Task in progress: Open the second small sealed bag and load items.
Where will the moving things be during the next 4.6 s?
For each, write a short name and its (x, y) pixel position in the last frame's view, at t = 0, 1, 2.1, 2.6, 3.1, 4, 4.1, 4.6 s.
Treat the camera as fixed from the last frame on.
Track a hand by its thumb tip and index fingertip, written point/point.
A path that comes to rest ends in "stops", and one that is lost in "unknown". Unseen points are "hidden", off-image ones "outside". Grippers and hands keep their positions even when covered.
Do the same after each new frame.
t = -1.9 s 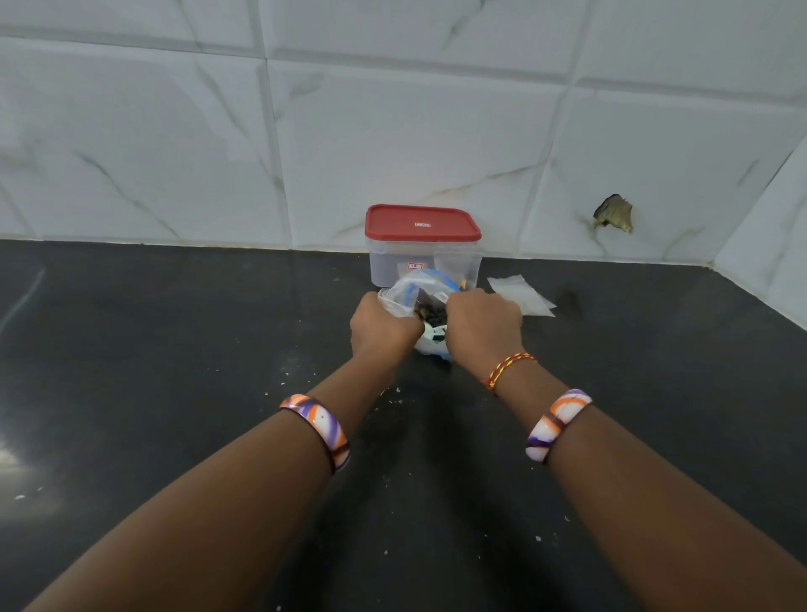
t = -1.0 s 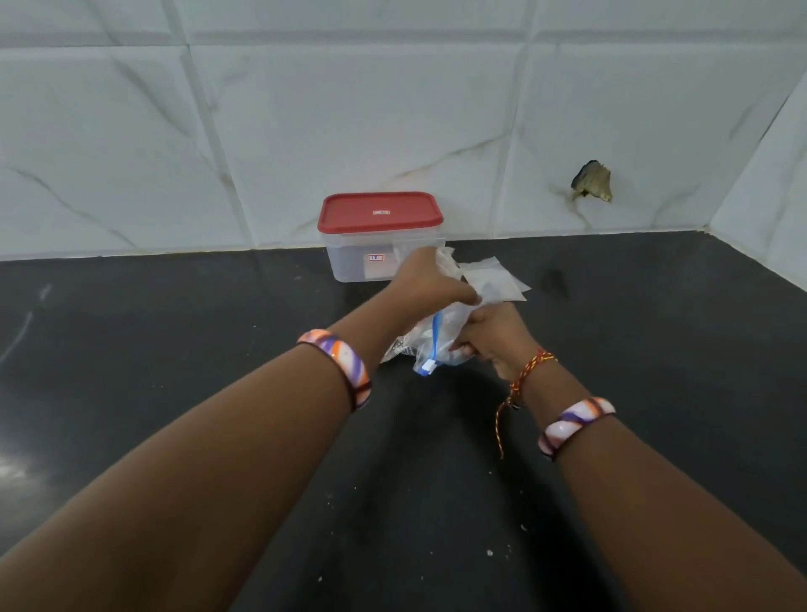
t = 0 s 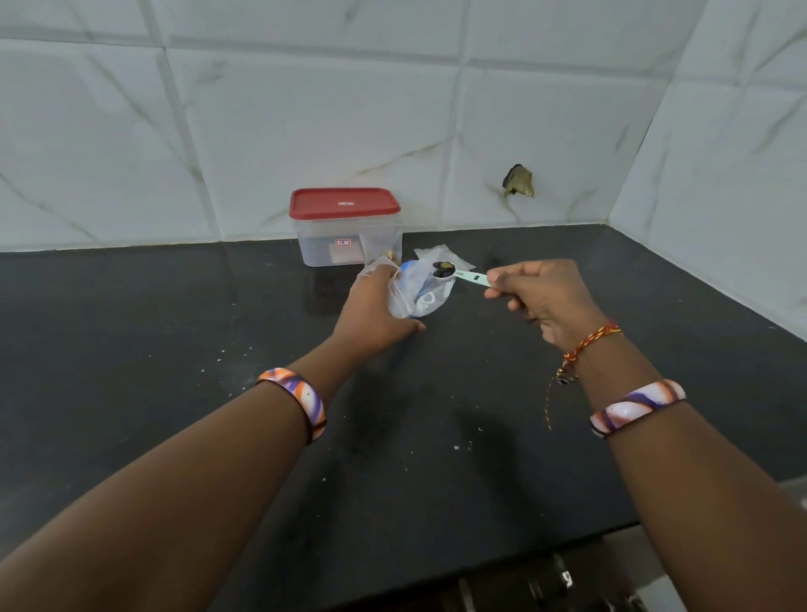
large clear Ziploc bag with blue zipper: (421, 288) (420, 274) (408, 281) (400, 300) (393, 305) (373, 286) (375, 272) (394, 275)
mint green measuring spoon: (463, 274) (453, 283) (412, 293) (435, 309) (373, 288) (398, 290) (400, 291) (409, 291)
small clear zip bag: (382, 271) (386, 309) (368, 257) (361, 301) (361, 296) (336, 296) (336, 294) (335, 287)
left hand: (425, 320)/(398, 273) (409, 287)/(372, 275) (395, 282)/(362, 250) (385, 321)/(358, 288) (394, 310)/(358, 277) (360, 273)/(342, 263) (358, 241)/(341, 234) (396, 242)/(377, 222)
right hand: (488, 277)/(485, 280) (471, 280)/(467, 280) (432, 292)/(428, 294) (460, 313)/(458, 314) (401, 294)/(398, 286) (393, 294)/(393, 284) (401, 278)/(401, 278) (417, 291)/(416, 292)

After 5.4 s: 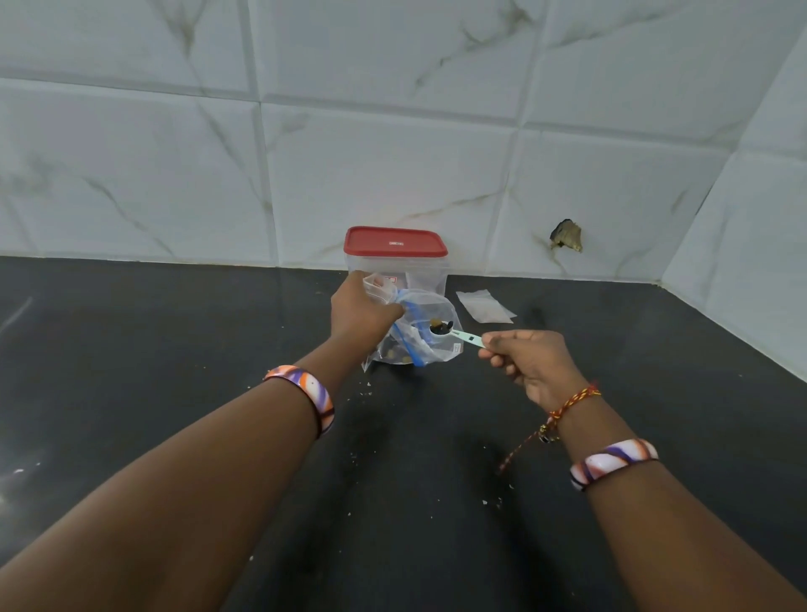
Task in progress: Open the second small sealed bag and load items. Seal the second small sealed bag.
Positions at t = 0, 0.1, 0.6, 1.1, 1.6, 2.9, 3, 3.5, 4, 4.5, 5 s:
large clear Ziploc bag with blue zipper: (420, 328) (418, 330) (409, 327) (400, 319) (362, 330) stops
mint green measuring spoon: (458, 333) (458, 318) (395, 278) (439, 333) (403, 321) (411, 332) stops
small clear zip bag: (380, 309) (379, 308) (381, 302) (368, 312) (352, 366) (354, 401) (354, 402) (355, 401) (357, 405) stops
left hand: (402, 305)/(379, 280) (403, 307)/(377, 278) (408, 310)/(382, 279) (391, 319)/(369, 287) (357, 356)/(346, 337) (351, 376)/(356, 368) (351, 376)/(355, 369) (345, 372)/(349, 368) (348, 378)/(349, 370) (349, 377)/(351, 368) (352, 376)/(355, 371)
right hand: (484, 338)/(481, 339) (485, 322)/(485, 324) (421, 280)/(419, 276) (462, 346)/(460, 344) (419, 328)/(421, 333) (366, 372)/(367, 365) (367, 373)/(366, 366) (366, 373)/(368, 364) (368, 374)/(369, 367) stops

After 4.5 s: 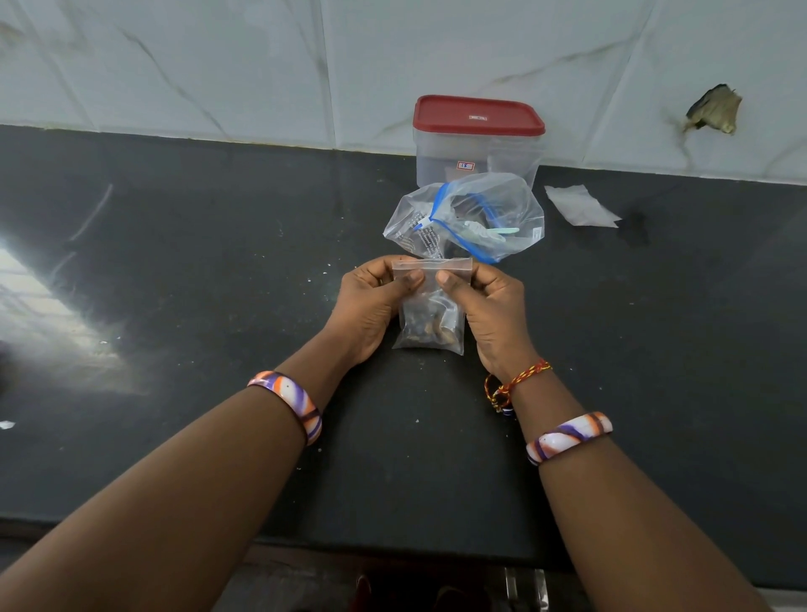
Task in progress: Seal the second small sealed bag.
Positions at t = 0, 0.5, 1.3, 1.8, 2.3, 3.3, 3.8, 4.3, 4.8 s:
small clear zip bag: (431, 307) (432, 309) (431, 307) (429, 310) (427, 305) (537, 230) (542, 166) (523, 175) (524, 193)
small clear zip bag: (581, 207) (581, 207) (581, 207) (581, 207) (581, 207) (581, 207) (581, 207) (581, 207) (592, 179)
left hand: (419, 279)/(422, 269) (423, 278)/(428, 273) (412, 273)/(411, 276) (424, 280)/(429, 274) (416, 273)/(421, 269) (554, 186)/(537, 204) (509, 131)/(515, 134) (502, 144)/(488, 140) (581, 154)/(566, 170)
right hand: (439, 277)/(439, 266) (436, 279)/(435, 270) (447, 272)/(448, 275) (433, 281)/(430, 270) (442, 276)/(439, 270) (559, 184)/(552, 184) (562, 128)/(551, 139) (546, 130)/(543, 139) (593, 207)/(588, 194)

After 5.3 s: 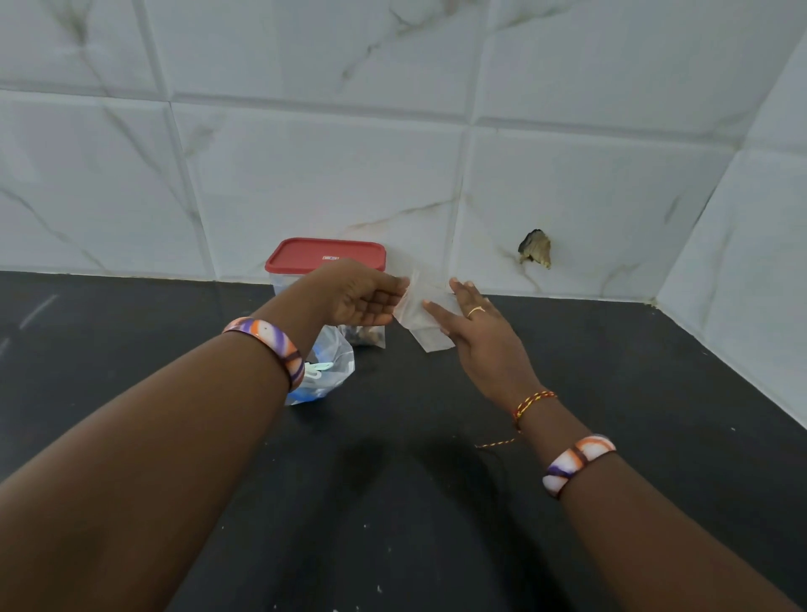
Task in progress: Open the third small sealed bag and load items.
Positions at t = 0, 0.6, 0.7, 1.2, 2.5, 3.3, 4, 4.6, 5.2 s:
large clear Ziploc bag with blue zipper: (323, 366) (323, 366) (323, 366) (323, 366) (302, 358) (291, 381) (314, 377) (376, 393) (375, 394)
mint green measuring spoon: (317, 368) (317, 368) (317, 368) (317, 368) (317, 368) (317, 368) hidden hidden (402, 431)
small clear zip bag: (424, 303) (379, 292) (365, 301) (311, 310) (225, 304) (183, 435) (233, 321) (292, 359) (278, 464)
left hand: (408, 292)/(403, 299) (365, 281)/(357, 283) (368, 284)/(357, 287) (359, 293)/(350, 242) (253, 319)/(242, 282) (241, 388)/(223, 375) (268, 345)/(262, 320) (337, 372)/(321, 314) (339, 459)/(327, 399)
right hand: (458, 321)/(427, 295) (403, 297)/(399, 283) (371, 270)/(378, 290) (367, 265)/(372, 286) (315, 337)/(320, 336) (263, 373)/(273, 371) (287, 386)/(297, 369) (368, 417)/(374, 409) (421, 450)/(418, 447)

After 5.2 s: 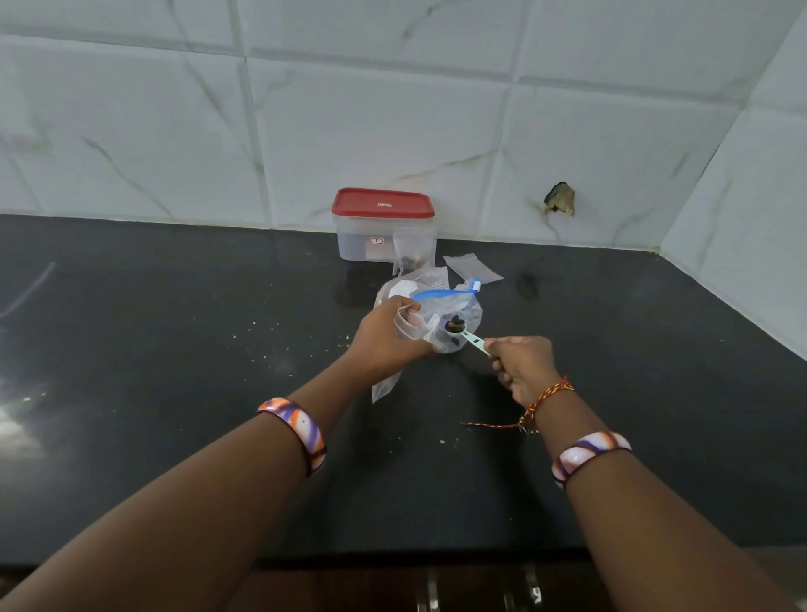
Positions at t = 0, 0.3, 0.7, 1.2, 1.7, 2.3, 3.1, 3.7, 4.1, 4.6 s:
large clear Ziploc bag with blue zipper: (439, 313) (441, 316) (448, 321) (454, 323) (431, 295) (414, 311) (434, 282) (431, 297) stops
mint green measuring spoon: (468, 336) (479, 337) (446, 319) (450, 285) (503, 271) (426, 314) (441, 302) (442, 321) (428, 301) (410, 280)
small clear zip bag: (400, 341) (401, 347) (401, 334) (415, 315) (387, 302) (381, 338) (406, 295) (379, 312) (374, 327) (380, 310)
left hand: (438, 342)/(418, 304) (436, 355)/(414, 313) (435, 345)/(409, 299) (446, 316)/(409, 283) (400, 273)/(381, 270) (405, 311)/(396, 302) (423, 261)/(417, 245) (417, 302)/(381, 274) (410, 343)/(381, 296) (417, 304)/(382, 277)
right hand: (487, 347)/(482, 347) (500, 349)/(493, 348) (475, 319)/(467, 315) (494, 290)/(483, 279) (535, 281)/(522, 280) (445, 304)/(442, 300) (449, 304)/(453, 304) (452, 331)/(458, 333) (452, 313)/(456, 314) (447, 288)/(443, 291)

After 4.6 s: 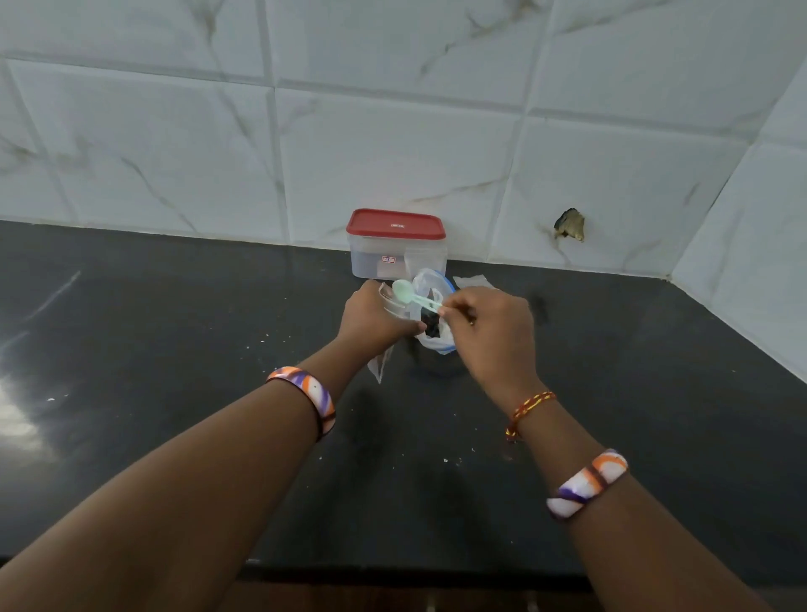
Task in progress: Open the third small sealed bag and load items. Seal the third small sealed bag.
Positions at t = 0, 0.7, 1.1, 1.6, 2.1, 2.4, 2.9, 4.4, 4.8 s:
large clear Ziploc bag with blue zipper: (432, 313) (427, 300) (457, 321) (455, 327) (467, 322) (455, 318) stops
mint green measuring spoon: (419, 298) hidden hidden (473, 327) (495, 348) (500, 342) (469, 318) hidden hidden
small clear zip bag: (388, 326) (406, 317) (472, 270) (456, 274) (433, 321) (424, 350) (422, 349) (403, 377) (402, 378)
left hand: (425, 321)/(392, 294) (413, 282)/(401, 278) (488, 291)/(463, 268) (490, 288)/(454, 261) (469, 322)/(444, 291) (456, 369)/(431, 324) (460, 348)/(432, 314) (401, 355)/(405, 354) (400, 356)/(403, 350)
right hand: (453, 306)/(450, 309) (438, 297)/(441, 296) (458, 333)/(453, 328) (483, 332)/(485, 333) (511, 361)/(513, 361) (520, 352)/(519, 353) (501, 333)/(501, 327) (414, 352)/(413, 349) (414, 356)/(414, 348)

